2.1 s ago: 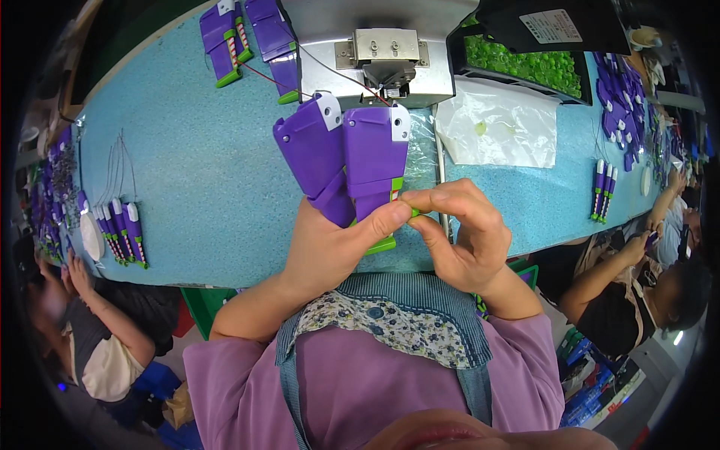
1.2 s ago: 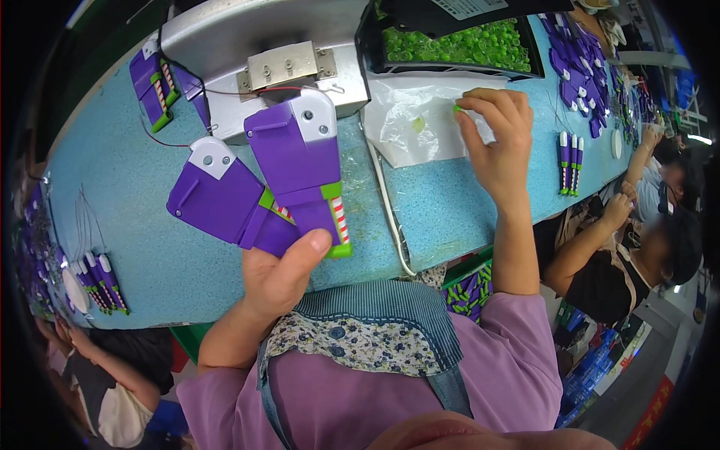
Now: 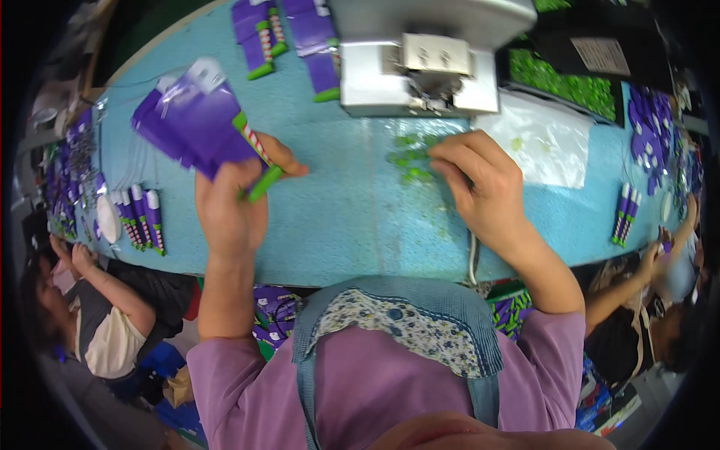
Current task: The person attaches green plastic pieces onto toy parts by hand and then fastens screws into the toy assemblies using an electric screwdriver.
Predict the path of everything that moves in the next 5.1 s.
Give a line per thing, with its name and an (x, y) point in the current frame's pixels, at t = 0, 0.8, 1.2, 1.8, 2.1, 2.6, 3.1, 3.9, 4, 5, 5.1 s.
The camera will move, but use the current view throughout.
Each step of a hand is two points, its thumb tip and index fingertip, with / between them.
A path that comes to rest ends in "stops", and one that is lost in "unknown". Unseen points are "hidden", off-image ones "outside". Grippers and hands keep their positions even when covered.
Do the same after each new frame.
pair of purple toy wings: (200, 126) (261, 161) (322, 163) (298, 158) (302, 178) (305, 189) (205, 135) (202, 179) (237, 188) (269, 159) (269, 159)
purple toy wing: (253, 37) (338, 155) (390, 177) (392, 146) (378, 145) (393, 159) (250, 124) (238, 176) (282, 187) (338, 184) (335, 185)
purple toy wing: (318, 54) (318, 54) (318, 54) (318, 54) (318, 54) (318, 54) (318, 54) (293, 131) (342, 155) (430, 157) (425, 151)
small green plastic cap: hidden (452, 213) (434, 229) (543, 138) (536, 167) (457, 231) (327, 172) hidden hidden hidden hidden
small green plastic cap: hidden hidden hidden hidden hidden hidden hidden (446, 206) (443, 218) (546, 137) (547, 144)
left hand: (253, 143)/(268, 140) (363, 208)/(357, 168) (419, 225)/(411, 201) (377, 211)/(376, 167) (407, 216)/(397, 168) (421, 222)/(414, 198) (294, 163)/(305, 129) (335, 192)/(327, 149) (390, 223)/(379, 185) (391, 221)/(384, 166) (397, 225)/(391, 170)
right hand: (438, 169)/(440, 158) (453, 220)/(449, 195) (434, 235)/(444, 202) (549, 146)/(553, 135) (530, 179)/(537, 162) (454, 238)/(460, 221) (441, 159)/(439, 146) (452, 212)/(448, 195) (444, 225)/(449, 204) (549, 146)/(554, 138) (546, 155)/(551, 144)

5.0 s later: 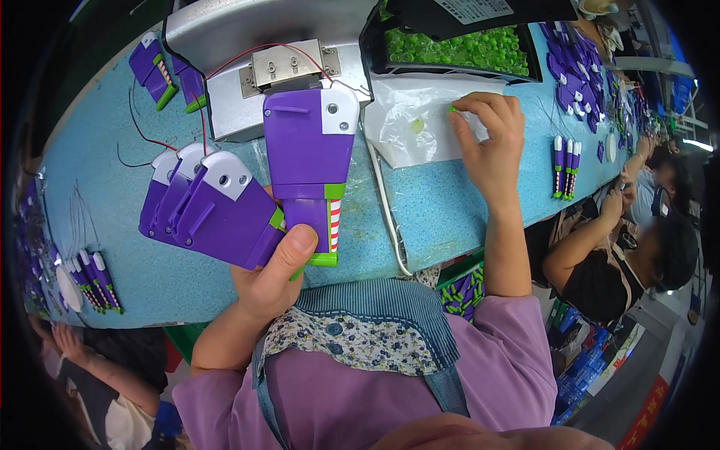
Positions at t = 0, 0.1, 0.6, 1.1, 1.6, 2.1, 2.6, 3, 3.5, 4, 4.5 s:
pair of purple toy wings: (171, 202) (171, 202) (188, 238) (172, 229) (57, 108) outside hidden hidden hidden hidden hidden
purple toy wing: (231, 211) (229, 213) (253, 237) (210, 230) (74, 99) hidden hidden hidden hidden hidden hidden
purple toy wing: (309, 163) (302, 159) (276, 169) (270, 198) (89, 87) hidden hidden hidden hidden hidden hidden
purple toy wing: (152, 72) (152, 72) (152, 72) (152, 72) (152, 72) (152, 72) (120, 107) (258, 193) (289, 181) (281, 171) (274, 206)
small green plastic cap: (453, 110) (454, 117) (370, 224) (345, 256) (129, 128) hidden hidden hidden hidden hidden hidden
small green plastic cap: hidden hidden hidden hidden hidden hidden hidden (340, 222) (343, 231) (448, 110) (388, 215)
left hand: (293, 235)/(280, 182) (301, 238)/(285, 185) (326, 230)/(314, 206) (309, 264)/(290, 222) (112, 99)/(118, 87) outside (143, 111)/(121, 112) (304, 226)/(280, 190) (327, 233)/(309, 190) (284, 220)/(298, 192) (331, 236)/(313, 202)
right hand: (460, 119)/(462, 109) (455, 128)/(458, 116) (365, 239)/(366, 217) (343, 269)/(340, 246) (344, 194)/(338, 186) (352, 187)/(345, 177) (356, 198)/(352, 184) (348, 220)/(334, 203) (345, 237)/(347, 215) (457, 117)/(459, 109) (384, 225)/(383, 203)

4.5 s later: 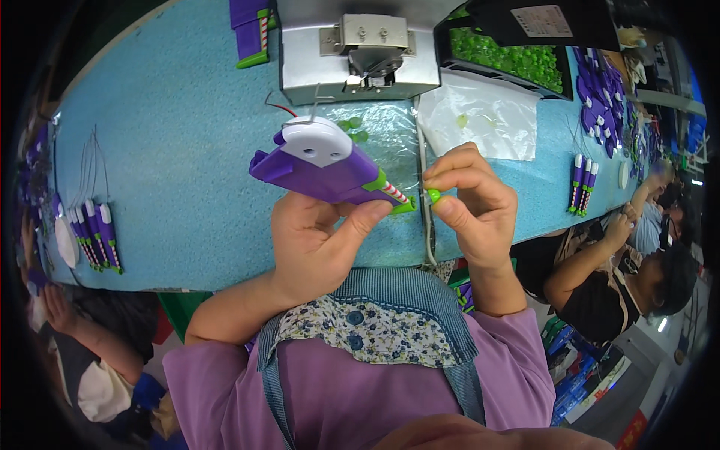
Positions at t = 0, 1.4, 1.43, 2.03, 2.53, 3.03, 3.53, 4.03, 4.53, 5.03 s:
purple toy wing: (326, 169) (182, 137) (204, 147) (233, 172) (256, 176) (255, 201) (156, 121) (181, 18) (254, 145) (241, 146)
purple toy wing: (250, 32) (254, 116) (278, 134) (318, 138) (334, 134) (338, 154) (180, 118) (197, 15) (293, 155) (279, 155)
purple toy wing: outside outside outside outside outside outside outside (233, 15) (350, 157) (365, 149)
small green plastic cap: hidden (393, 178) (391, 183) (461, 148) (488, 126) (410, 205) (250, 171) hidden hidden hidden
small green plastic cap: hidden hidden hidden hidden hidden hidden hidden (387, 159) (390, 209) (407, 205)
left hand: (376, 210)/(364, 172) (287, 147)/(282, 124) (314, 176)/(306, 151) (328, 197)/(334, 164) (364, 203)/(363, 173) (377, 211)/(375, 189) (234, 151)/(241, 120) (243, 25)/(225, 34) (372, 209)/(361, 180) (366, 210)/(361, 167)
right hand: (428, 205)/(430, 183) (394, 185)/(396, 165) (390, 195)/(394, 171) (454, 158)/(465, 140) (490, 134)/(495, 123) (405, 215)/(412, 196) (379, 164)/(380, 154) (394, 169)/(386, 151) (380, 224)/(391, 192) (410, 211)/(419, 190)

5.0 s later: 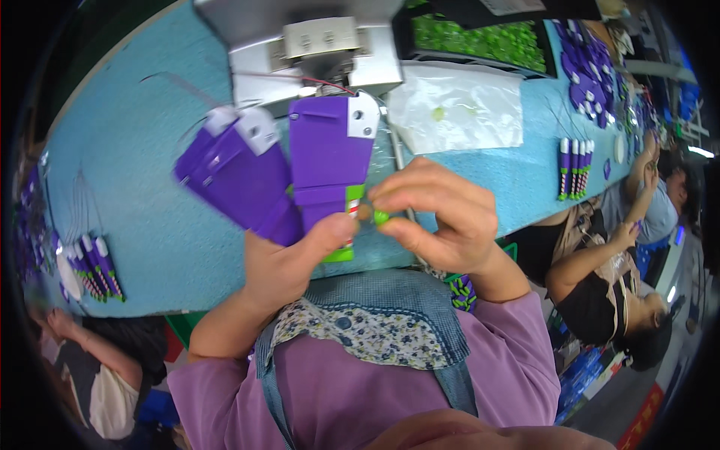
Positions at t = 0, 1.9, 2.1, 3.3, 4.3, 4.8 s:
purple toy wing: (208, 174) (63, 112) (104, 10) hidden hidden hidden
purple toy wing: (248, 178) (74, 105) (114, 5) hidden hidden hidden
purple toy wing: (330, 163) (86, 100) (125, 0) hidden hidden hidden
bunch of purple toy wings with wires: (575, 168) (575, 168) (575, 168) (575, 168) (575, 168) (570, 147)
small green plastic cap: (380, 216) (126, 131) (148, 14) hidden hidden hidden
left hand: (341, 224)/(332, 179) (102, 108)/(113, 92) outside/(142, 1) (306, 195)/(273, 150) (344, 127)/(329, 86) (324, 156)/(304, 111)
right hand: (385, 222)/(391, 199) (312, 198)/(278, 176) (326, 179)/(298, 153) (350, 139)/(348, 130) (552, 159)/(608, 158) (546, 156)/(576, 145)

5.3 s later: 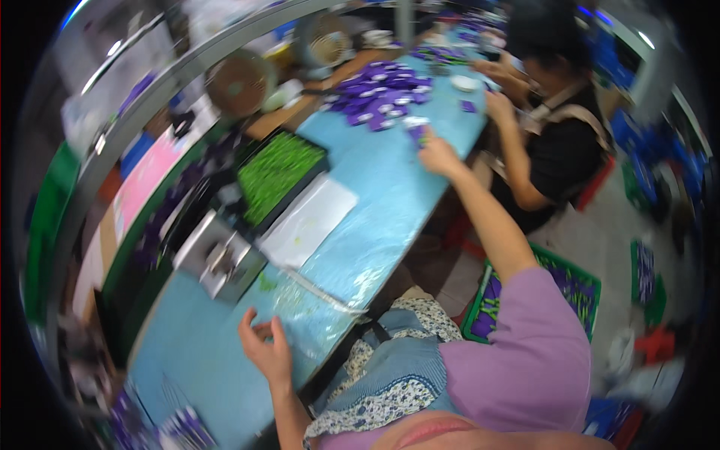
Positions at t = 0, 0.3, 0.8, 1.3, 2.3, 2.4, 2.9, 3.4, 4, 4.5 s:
bunch of purple toy wings with wires: (419, 134) (398, 152) (219, 336) (202, 349) (216, 344) (229, 344) (240, 348) (256, 331) (261, 327) (260, 321)
black electric screwdriver: (189, 219) (189, 219) (189, 219) (189, 219) (182, 217) (194, 222) (224, 274) (179, 249) (171, 276) (171, 255)
left hand: (274, 322)/(251, 312) (289, 326)/(252, 315) (247, 354)/(227, 352) (225, 353)/(186, 355) (229, 353)/(199, 356) (242, 356)/(217, 356) (250, 358)/(235, 354) (263, 331)/(264, 322) (267, 325)/(275, 316) (269, 322)/(273, 311)
right hand: (420, 153)/(424, 129) (403, 163)/(397, 153) (254, 345)/(219, 318) (243, 359)/(213, 335) (188, 181)/(188, 174) (188, 194)/(195, 174) (244, 280)/(226, 241) (216, 191)/(174, 211) (201, 225)/(169, 242) (195, 189)/(160, 217)

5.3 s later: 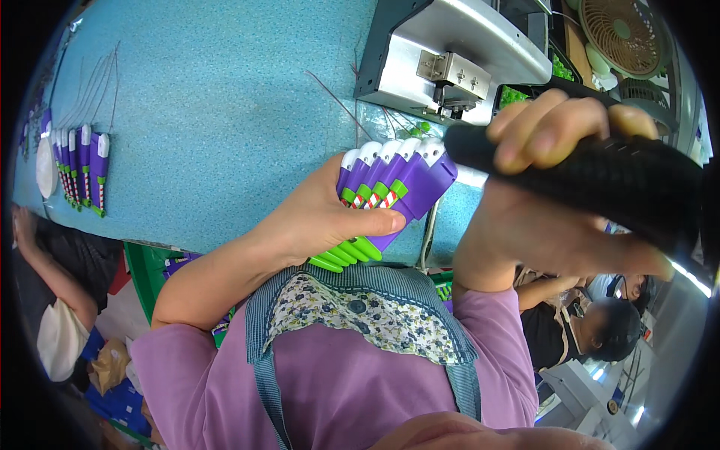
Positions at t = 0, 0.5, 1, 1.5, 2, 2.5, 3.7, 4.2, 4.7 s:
bunch of purple toy wings with wires: (388, 191) (391, 203) (394, 199) (385, 204) (395, 200) (387, 202) (363, 173) (380, 180) (372, 173)
black electric screwdriver: (579, 174) (571, 216) (592, 140) (531, 189) (594, 131) (533, 202) (629, 134) (636, 230) (621, 134)
left hand: (410, 224)/(400, 180) (414, 234)/(400, 188) (414, 229)/(399, 185) (416, 236)/(408, 188) (415, 230)/(398, 182) (422, 239)/(410, 185) (394, 228)/(377, 177) (405, 237)/(379, 185) (402, 229)/(381, 178)
right hand: (652, 300)/(651, 110) (635, 321)/(619, 119) (668, 269)/(648, 81) (615, 300)/(566, 90) (673, 269)/(660, 85) (621, 310)/(562, 87) (665, 269)/(666, 88) unknown

